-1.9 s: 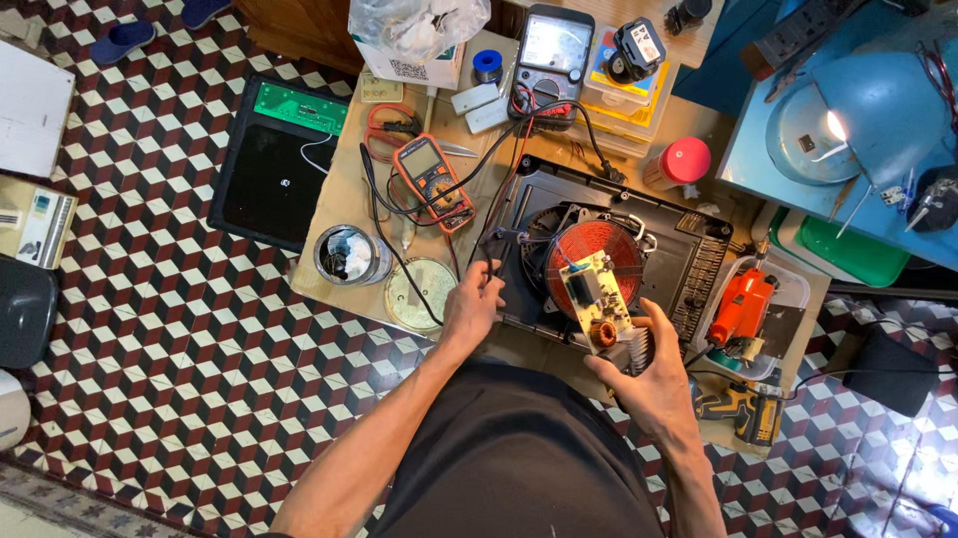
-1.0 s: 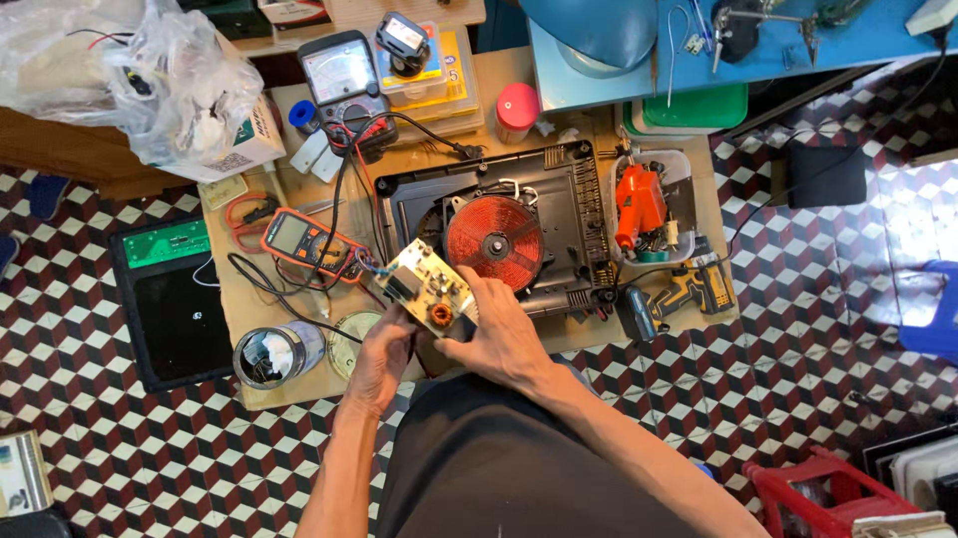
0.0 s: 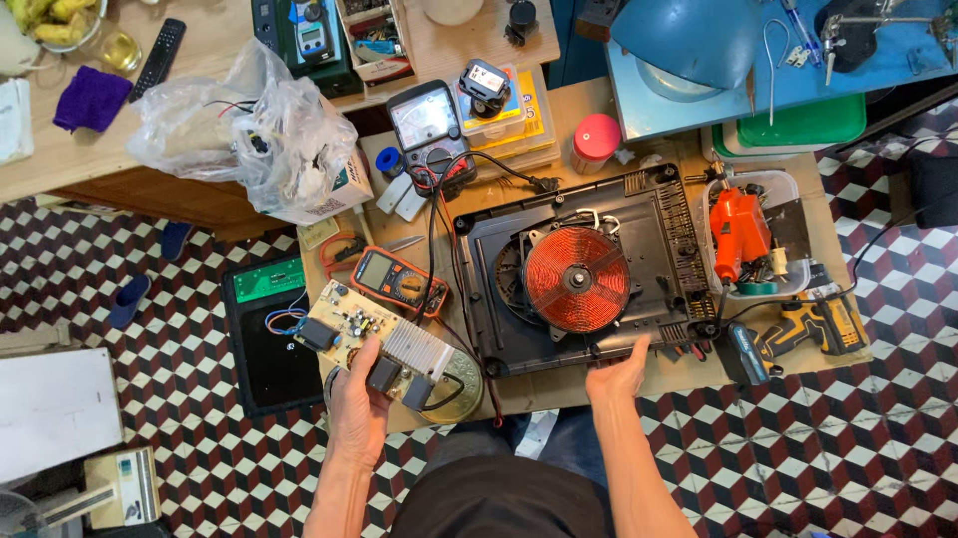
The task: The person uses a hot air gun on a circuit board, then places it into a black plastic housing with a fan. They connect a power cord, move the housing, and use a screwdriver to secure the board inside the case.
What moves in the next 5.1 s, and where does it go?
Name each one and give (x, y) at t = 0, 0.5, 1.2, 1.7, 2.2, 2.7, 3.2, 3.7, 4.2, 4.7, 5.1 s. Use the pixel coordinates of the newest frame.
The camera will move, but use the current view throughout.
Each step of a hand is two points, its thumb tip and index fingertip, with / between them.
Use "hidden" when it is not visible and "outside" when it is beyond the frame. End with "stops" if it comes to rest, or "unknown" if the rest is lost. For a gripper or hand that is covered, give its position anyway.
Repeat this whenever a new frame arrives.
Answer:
circuit board with heatsink: (374, 345) (360, 332) (367, 306) (356, 330) (392, 349) (460, 311) (439, 318) (442, 325) (445, 326) (481, 307) (506, 302)
black plastic housing with fan: (584, 271) (582, 280) (550, 308) (565, 281) (561, 282) (583, 269) (565, 274) (571, 279) (586, 281) (560, 286) (560, 286)
round copper induction coil: (576, 278) (576, 285) (546, 319) (574, 291) (570, 272) (574, 270) (570, 278) stops
left hand: (368, 343)/(378, 329) (353, 330)/(364, 317) (359, 299)/(373, 294) (341, 321)/(361, 316) (378, 344)/(401, 344) (448, 301)/(467, 309) (427, 306)/(439, 301) (430, 303)/(447, 303) (437, 304)/(455, 304) (485, 311)/(492, 319) (500, 309)/(501, 309)
right hand: (648, 336)/(621, 330) (663, 334)/(646, 357) (645, 306)/(634, 316) (599, 196)/(606, 213) (491, 220)/(520, 211) (503, 233)/(520, 223) (619, 308)/(618, 330) (614, 349)/(603, 350) (620, 350)/(616, 347) (521, 375)/(556, 320) (503, 368)/(540, 304)

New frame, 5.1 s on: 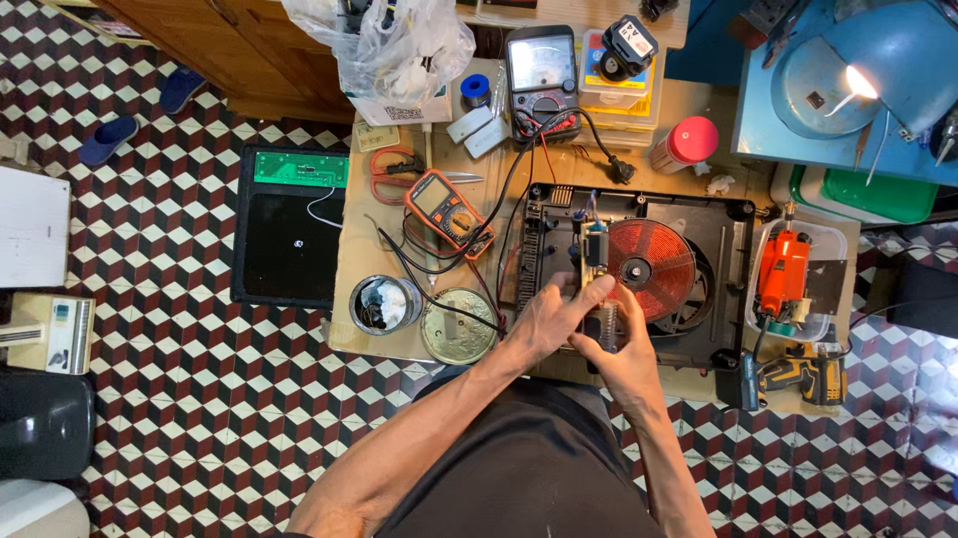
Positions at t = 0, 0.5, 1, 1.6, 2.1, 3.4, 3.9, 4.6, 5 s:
circuit board with heatsink: (594, 279) (620, 310) (605, 309) (605, 298) (593, 297) (592, 295) (637, 286) (628, 293) (625, 290)
black power cord: (482, 232) (482, 232) (482, 232) (498, 228) (493, 220) (489, 230) (502, 213) stops
left hand: (599, 286)/(578, 284) (565, 282)/(572, 296) (527, 256)/(533, 254) (517, 249)/(509, 242) (506, 243)/(497, 236) (518, 250)/(517, 247) (532, 246)/(530, 224) (525, 232)/(543, 224) (517, 239)/(543, 224)
right hand: (575, 344)/(621, 290) (612, 366)/(636, 317) (591, 362)/(631, 325) (590, 344)/(624, 322) (579, 344)/(614, 320) (568, 335)/(624, 308) (606, 327)/(664, 305) (601, 332)/(656, 315) (597, 329)/(651, 310)

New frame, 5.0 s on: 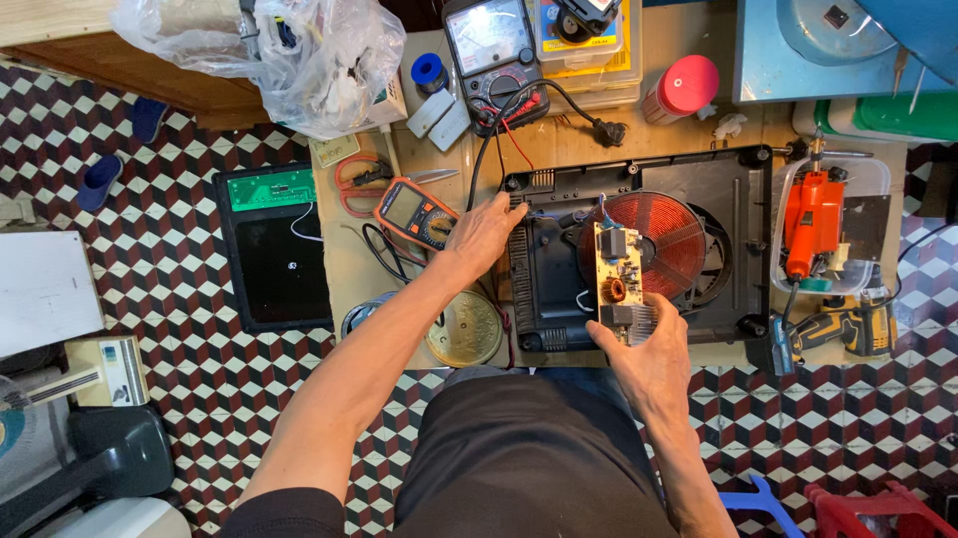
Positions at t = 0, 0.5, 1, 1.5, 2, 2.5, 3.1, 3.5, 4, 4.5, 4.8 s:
circuit board with heatsink: (620, 278) (600, 254) (584, 251) (602, 241) (561, 254) (564, 245) (586, 237) (617, 254) (607, 271) (587, 260) (593, 252)
round copper induction coil: (647, 245) (647, 245) (647, 245) (647, 245) (654, 252) (633, 243) (876, 330) (937, 279) (827, 223) (840, 231) (840, 231)
left hand: (496, 227)/(523, 205) (513, 236)/(517, 219) (545, 268)/(536, 247) (575, 273)/(564, 270) (554, 246)/(544, 241) (555, 233)/(566, 232) (563, 216)/(577, 216) (596, 235)/(604, 241) (577, 260)/(585, 257) (555, 245)/(570, 242) (562, 237)/(573, 234)
right hand: (591, 330)/(653, 296) (574, 303)/(631, 277) (551, 306)/(618, 271) (575, 290)/(638, 261) (693, 268)/(724, 259) (693, 249)/(704, 252) (957, 402)/outside outside (889, 255)/(886, 242) (829, 253)/(831, 236) (661, 208)/(660, 198)

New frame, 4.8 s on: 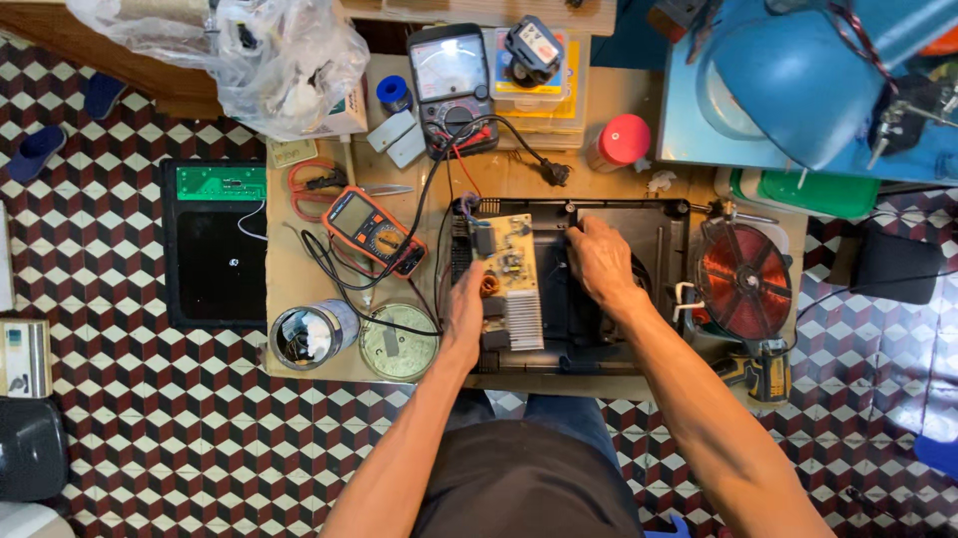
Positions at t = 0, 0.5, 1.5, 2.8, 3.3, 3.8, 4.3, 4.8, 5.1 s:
circuit board with heatsink: (507, 282) (542, 273) (531, 281) (549, 294) (555, 301) (558, 296) (568, 289) (575, 286) (568, 287)
left hand: (476, 266)/(493, 265) (517, 255)/(510, 261) (512, 264)/(515, 278) (529, 336)/(524, 288) (535, 361)/(546, 309) (560, 295)/(535, 258) (565, 243)/(572, 226) stops
right hand: (572, 247)/(571, 238) (585, 207)/(592, 210) (552, 238)/(548, 220) (563, 373)/(560, 360) (561, 365)/(558, 354) (558, 354)/(548, 354) (573, 344)/(562, 344) (574, 341)/(562, 342) (553, 350)/(547, 341)

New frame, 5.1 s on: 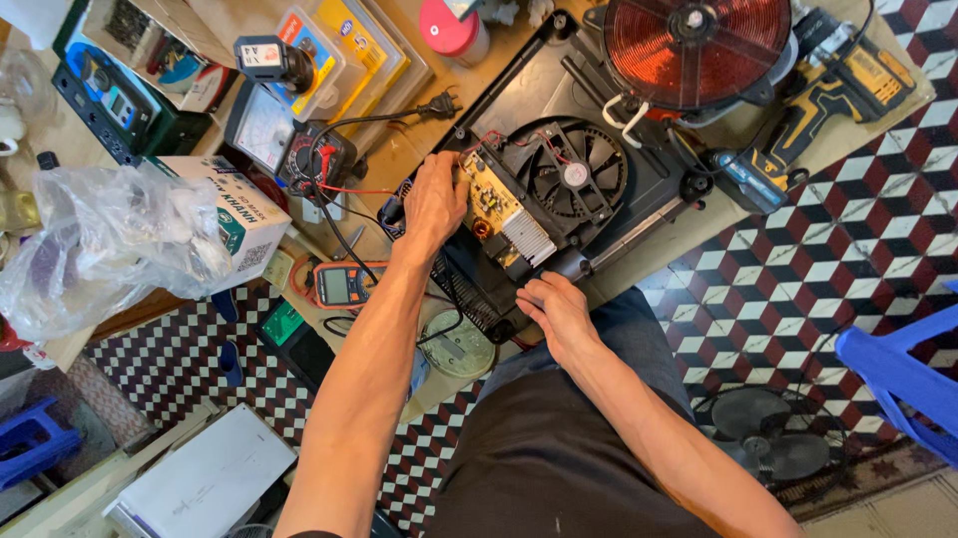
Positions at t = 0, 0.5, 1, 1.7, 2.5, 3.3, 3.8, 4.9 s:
left hand: (464, 182)/(456, 158) (462, 187)/(461, 155) (459, 188)/(458, 158) (460, 187)/(459, 157) (456, 181)/(457, 151) (456, 178)/(462, 149) (456, 175)/(459, 149) (431, 191)/(423, 161)
right hand: (530, 283)/(535, 272) (522, 288)/(531, 277) (519, 277)/(516, 279) (523, 269)/(522, 275) (511, 271)/(516, 273) (515, 265)/(514, 270) (517, 268)/(515, 271) (576, 288)/(575, 273)

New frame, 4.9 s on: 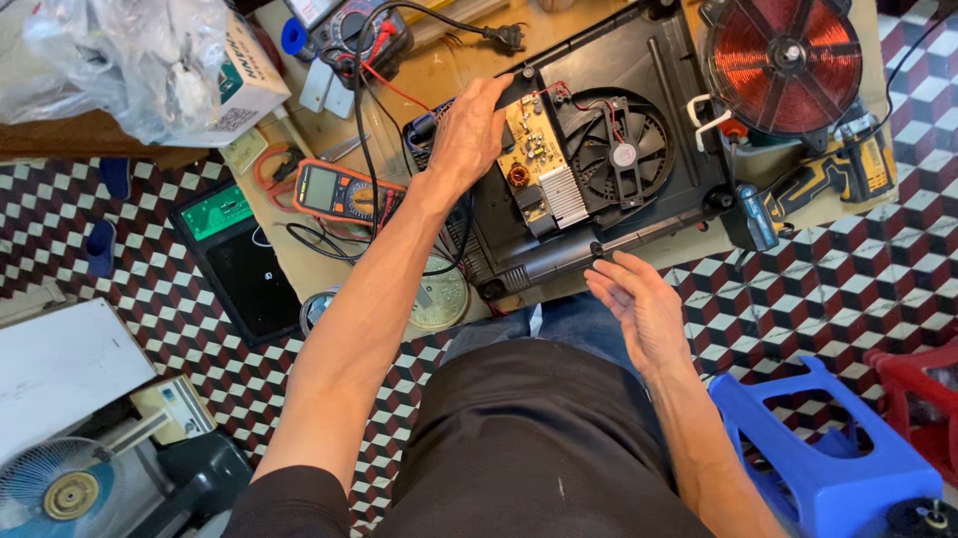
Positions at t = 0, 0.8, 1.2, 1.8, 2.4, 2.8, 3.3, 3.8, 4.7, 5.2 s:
black plastic housing with fan: (572, 152) (572, 152) (572, 152) (572, 152) (572, 152) (572, 152) (572, 152) (572, 152) (585, 130) (561, 166)
left hand: (501, 113)/(507, 75) (450, 247)/(482, 205) (452, 286)/(495, 235) (544, 244)/(565, 229) (653, 216)/(636, 188) (658, 226)/(657, 204) (604, 228)/(632, 218) (632, 242)/(645, 233) (564, 245)/(569, 236) (544, 272)/(541, 259)
right hand: (619, 268)/(612, 253) (484, 302)/(501, 213) (573, 216)/(571, 179) (648, 228)/(637, 233) outside outside (950, 149)/(919, 159) (733, 226)/(733, 215) (777, 291)/(767, 275) (781, 221)/(775, 204)

